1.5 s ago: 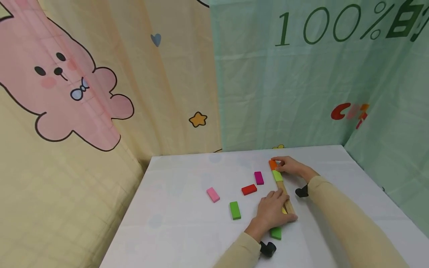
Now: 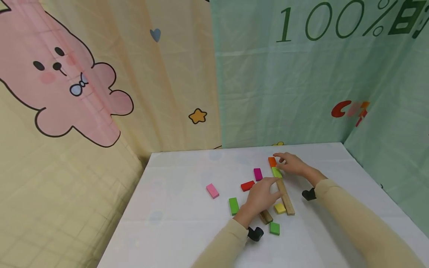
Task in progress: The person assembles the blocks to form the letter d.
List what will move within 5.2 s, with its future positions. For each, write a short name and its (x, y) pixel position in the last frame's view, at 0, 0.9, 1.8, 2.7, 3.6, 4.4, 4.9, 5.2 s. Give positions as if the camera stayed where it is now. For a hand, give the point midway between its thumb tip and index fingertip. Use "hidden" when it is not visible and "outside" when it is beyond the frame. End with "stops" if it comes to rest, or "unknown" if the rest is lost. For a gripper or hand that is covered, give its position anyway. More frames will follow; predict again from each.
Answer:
magenta block: (258, 174) (258, 174) (258, 173) (259, 173) (262, 173) (267, 175) stops
left hand: (281, 187) (258, 172) (259, 174) (260, 174) (263, 174) (264, 177) stops
right hand: (275, 162) (280, 181) (283, 197) stops

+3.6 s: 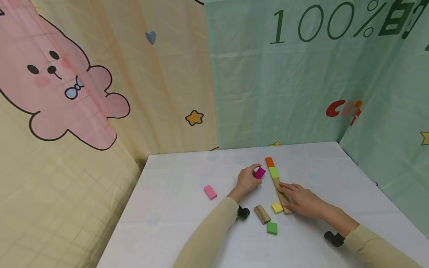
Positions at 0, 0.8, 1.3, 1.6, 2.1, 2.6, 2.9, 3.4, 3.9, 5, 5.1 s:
left hand: (260, 174) (262, 177) (262, 178) (263, 179) (263, 179) (263, 176) (262, 173) (251, 176) (246, 183) (248, 187) (248, 187)

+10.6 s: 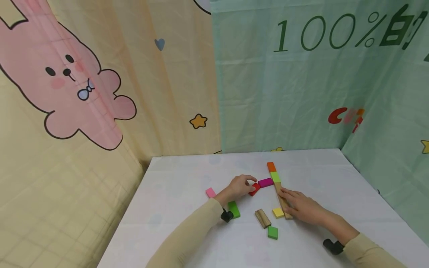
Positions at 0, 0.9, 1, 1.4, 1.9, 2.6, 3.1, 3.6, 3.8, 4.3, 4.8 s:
left hand: (256, 186) (246, 190) (245, 191) (240, 193) (236, 201) (236, 208) (235, 210) (236, 210) (237, 210) (238, 210) (241, 210)

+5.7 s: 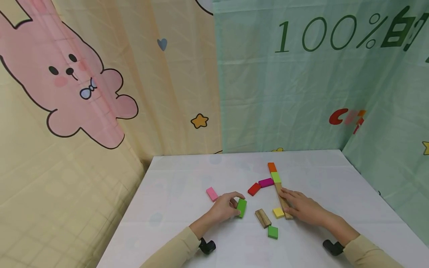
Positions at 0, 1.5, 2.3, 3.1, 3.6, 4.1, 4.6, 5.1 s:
long green block: (241, 208) (246, 200) (248, 200) (249, 202) stops
left hand: (242, 207) (246, 199) stops

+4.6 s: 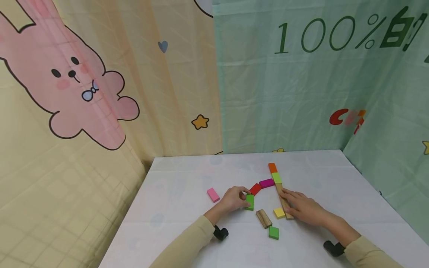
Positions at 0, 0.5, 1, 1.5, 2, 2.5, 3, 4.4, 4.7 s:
left hand: (250, 201) (250, 198) (255, 200) (264, 210) (265, 218) (265, 219) (264, 219) (260, 217) (259, 218)

